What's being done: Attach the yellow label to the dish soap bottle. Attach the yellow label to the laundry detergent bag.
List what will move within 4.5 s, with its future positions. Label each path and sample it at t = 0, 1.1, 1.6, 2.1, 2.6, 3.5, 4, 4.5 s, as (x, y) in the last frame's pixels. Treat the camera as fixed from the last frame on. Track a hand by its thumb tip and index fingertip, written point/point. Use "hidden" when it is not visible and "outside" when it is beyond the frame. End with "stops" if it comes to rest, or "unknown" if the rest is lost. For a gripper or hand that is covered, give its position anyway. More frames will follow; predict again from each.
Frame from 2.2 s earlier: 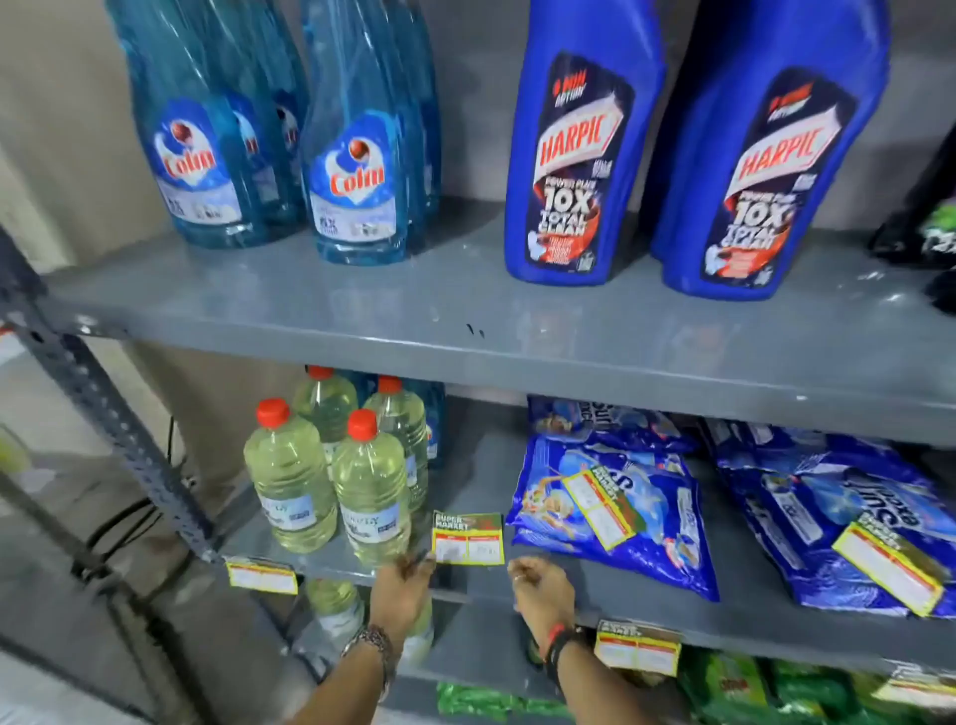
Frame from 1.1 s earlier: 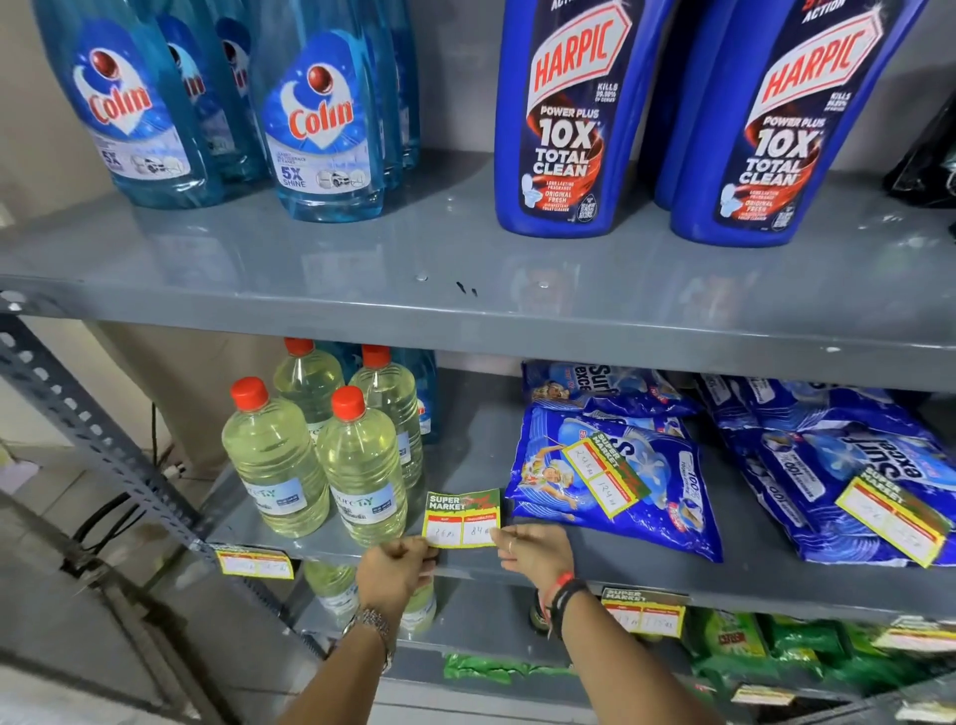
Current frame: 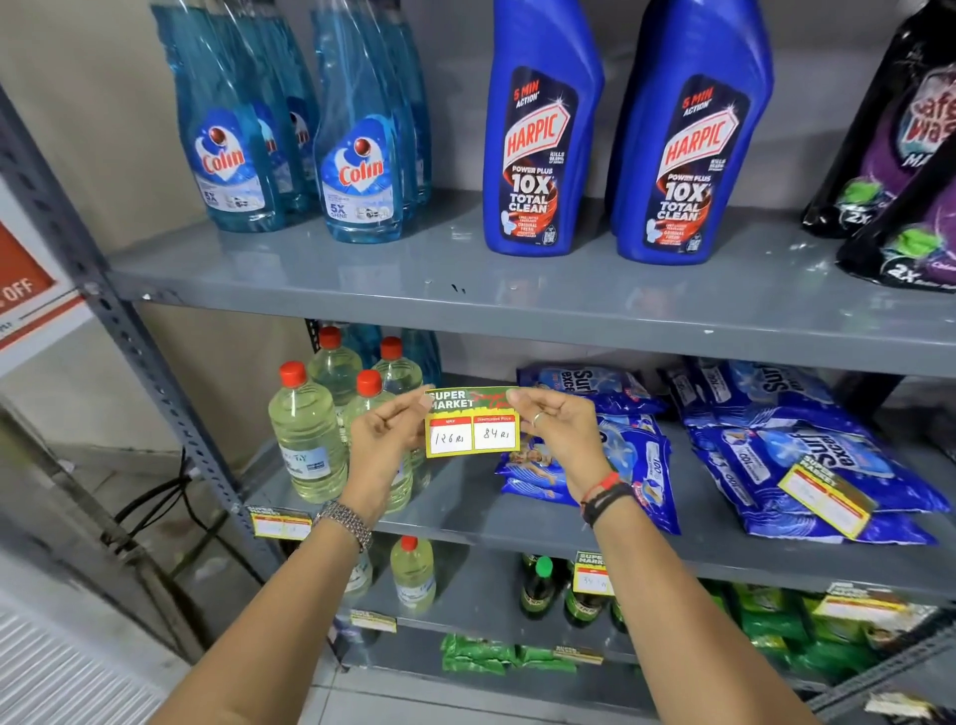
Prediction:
yellow price label: (472, 422) (283, 328) (291, 328) (299, 327) (274, 326) stops
yellow price label: (574, 449) (574, 449) (574, 449) (574, 449) (574, 449) (584, 461) (593, 436) (571, 411)
left hand: (429, 404)/(433, 388) (219, 293)/(216, 288) (234, 279)/(226, 277) (236, 286)/(221, 267) (331, 425)/(333, 414) (577, 422)/(574, 424) (566, 408)/(566, 405) (539, 385)/(540, 382)
right hand: (511, 397)/(507, 391) (296, 299)/(298, 294) (261, 293)/(295, 263) (315, 287)/(294, 268) (462, 400)/(442, 382) (604, 457)/(609, 459) (622, 418)/(622, 412) (611, 392)/(606, 384)

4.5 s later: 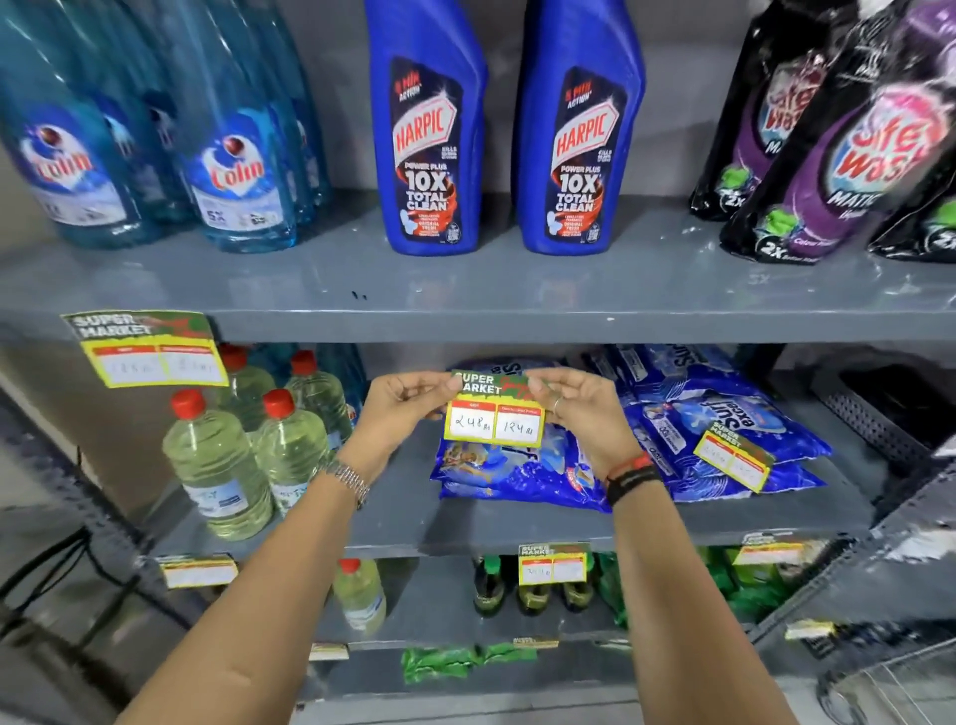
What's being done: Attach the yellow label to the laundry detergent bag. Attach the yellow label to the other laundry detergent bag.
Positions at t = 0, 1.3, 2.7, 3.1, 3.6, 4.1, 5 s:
yellow price label: (494, 410) (511, 351) hidden hidden (484, 356) stops
yellow price label: (735, 457) (735, 457) (735, 457) (738, 454) (753, 428) (926, 374) outside
left hand: (458, 388)/(460, 384) (490, 315)/(481, 293) (706, 423)/(706, 441) (721, 428)/(714, 430) (730, 401)/(726, 400) (883, 353)/(881, 346) (944, 315)/(910, 288)
right hand: (529, 387)/(525, 378) (504, 314)/(541, 283) (782, 448)/(782, 455) (771, 452)/(776, 455) (787, 425)/(791, 419) outside outside

